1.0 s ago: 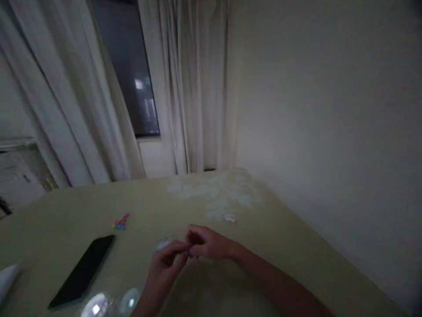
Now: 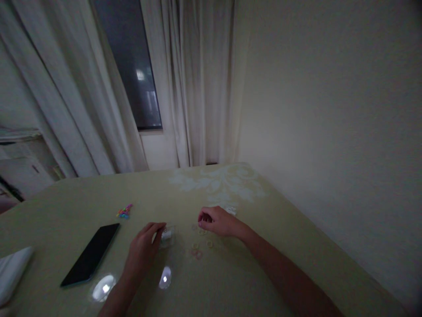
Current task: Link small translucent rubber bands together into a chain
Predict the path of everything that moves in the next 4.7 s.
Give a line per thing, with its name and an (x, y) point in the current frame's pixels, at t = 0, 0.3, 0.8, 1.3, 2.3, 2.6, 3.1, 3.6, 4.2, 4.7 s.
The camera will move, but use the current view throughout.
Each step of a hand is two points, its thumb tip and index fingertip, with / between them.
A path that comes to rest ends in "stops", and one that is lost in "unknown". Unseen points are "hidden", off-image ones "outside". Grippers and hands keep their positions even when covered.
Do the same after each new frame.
left hand: (162, 228)/(166, 226) (165, 231)/(168, 228) (165, 234)/(174, 232) (192, 247)/(196, 251) (190, 235)/(191, 231) (188, 233)/(187, 227) (187, 234)/(187, 229) (185, 234)/(187, 232) (186, 236)/(190, 233) (186, 236)/(189, 235)
right hand: (200, 225)/(199, 223) (200, 227)/(199, 225) (213, 241)/(209, 242) (209, 248)/(209, 247) (192, 236)/(192, 233) (196, 221)/(196, 221) (203, 231)/(203, 230) (208, 220)/(206, 220) (199, 232)/(200, 230) (205, 230)/(205, 231)

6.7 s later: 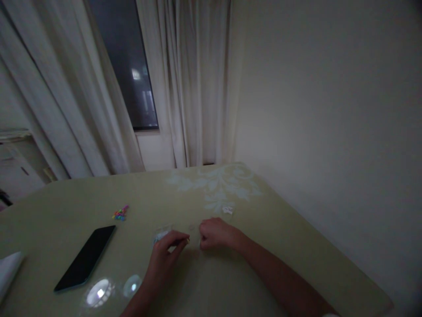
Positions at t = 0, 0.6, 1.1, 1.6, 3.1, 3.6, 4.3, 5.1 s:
left hand: (186, 241)/(189, 240) (186, 239)/(189, 236) (181, 238)/(189, 233) (180, 238)/(186, 231) (151, 235)/(162, 229) (151, 236)/(164, 227) (184, 249)/(188, 255) (198, 251)/(204, 256)
right hand: (203, 244)/(204, 242) (186, 239)/(187, 237) (186, 236)/(187, 235) (184, 232)/(184, 235) (204, 207)/(203, 211) (215, 226)/(211, 228) (194, 226)/(194, 224) (194, 223)/(193, 224)

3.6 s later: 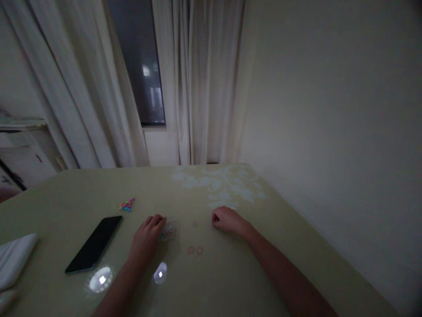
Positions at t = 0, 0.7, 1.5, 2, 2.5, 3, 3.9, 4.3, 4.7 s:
left hand: (155, 228)/(167, 221) (186, 244)/(190, 251) (200, 247)/(205, 252) (196, 253)/(198, 255) (192, 240)/(197, 241) (194, 237)/(196, 234) (166, 225)/(173, 222) (163, 221)/(165, 212) (169, 239)/(167, 220)
right hand: (217, 225)/(214, 226) (197, 223)/(197, 221) (197, 220)/(196, 221) (196, 219)/(196, 221) (196, 218)/(196, 216) (199, 239)/(198, 237) (195, 232)/(193, 231) (195, 231)/(192, 231) (202, 210)/(201, 212)

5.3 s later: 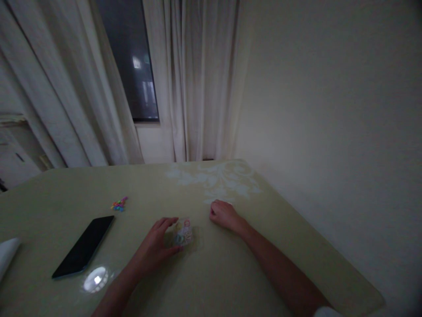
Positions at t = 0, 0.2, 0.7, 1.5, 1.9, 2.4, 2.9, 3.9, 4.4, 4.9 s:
small clear plastic box: (183, 232) (189, 238) (189, 238) (195, 244) (194, 243) (193, 242) (203, 233) (238, 207) stops
clear lid with white sticker: (229, 203) (229, 203) (218, 216) (196, 240) (196, 233) (195, 235) (204, 227) (238, 202) stops
bunch of small translucent rubber bands: (183, 235) (189, 241) (189, 241) (193, 245) (191, 246) (197, 241) (203, 235) (238, 208) stops
left hand: (178, 244)/(179, 221) (181, 250)/(183, 225) (183, 252)/(185, 225) (188, 251)/(189, 225) (188, 252)/(190, 228) (189, 250)/(194, 232) (186, 247)/(191, 226) (192, 257)/(202, 252) (190, 257)/(203, 254) unknown
right hand: (213, 214)/(211, 215) (196, 222)/(196, 221) (202, 209)/(207, 212) (196, 254)/(195, 232) (190, 256)/(187, 236) (189, 253)/(183, 238) (203, 235)/(194, 229) (187, 270)/(179, 240) stops

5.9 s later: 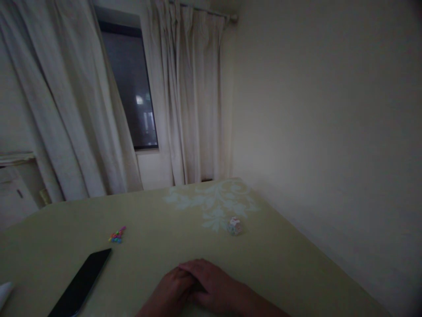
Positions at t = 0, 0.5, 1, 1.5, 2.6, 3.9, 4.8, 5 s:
small clear plastic box: (235, 227) (235, 227) (235, 227) (235, 227) (235, 227) (235, 227) (195, 269) (194, 272)
clear lid with white sticker: (235, 222) (235, 222) (235, 222) (235, 222) (235, 222) (235, 222) (196, 263) (196, 267)
bunch of small translucent rubber bands: (235, 229) (235, 229) (235, 229) (235, 229) (235, 229) (235, 229) (204, 263) (193, 276)
left hand: (191, 291)/(204, 285) (192, 291)/(205, 285) (191, 292)/(205, 285) (191, 291)/(204, 284) (192, 290)/(205, 283) (194, 287)/(206, 283) (190, 284)/(192, 253) (191, 284)/(192, 253)
right hand: (191, 306)/(179, 268) (191, 306)/(179, 269) (192, 306)/(179, 269) (193, 305)/(179, 269) (192, 305)/(179, 269) (190, 300)/(182, 263) (192, 280)/(189, 261) (196, 296)/(192, 262)

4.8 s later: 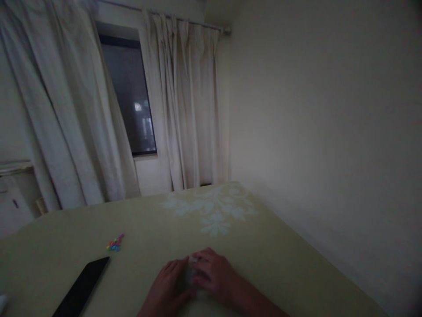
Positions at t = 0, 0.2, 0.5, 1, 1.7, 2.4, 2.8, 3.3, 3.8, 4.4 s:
small clear plastic box: (194, 276) (193, 279) (195, 285) (193, 285) (169, 255) (173, 259) (156, 255) (162, 267) stops
clear lid with white sticker: (195, 269) (195, 273) (195, 277) (194, 275) (227, 234) stops
bunch of small translucent rubber bands: (203, 269) (192, 282) (194, 289) (193, 290) (168, 258) (170, 270) (172, 278) (195, 269) (194, 272) (192, 276)
left hand: (190, 292)/(191, 259) (191, 292)/(191, 260) (185, 302)/(190, 264) (188, 303)/(191, 265) (162, 267)/(169, 243) (165, 271)/(181, 250) (156, 261)/(152, 240) (157, 275)/(157, 249) (192, 273)/(198, 269) (180, 282)/(188, 263)
right hand: (191, 287)/(188, 268) (195, 303)/(191, 269) (200, 308)/(192, 265) (198, 309)/(191, 262) (225, 244)/(226, 228) (177, 287)/(184, 248) (169, 298)/(166, 268) (194, 283)/(191, 266) (197, 272)/(190, 270) (197, 274)/(194, 256)

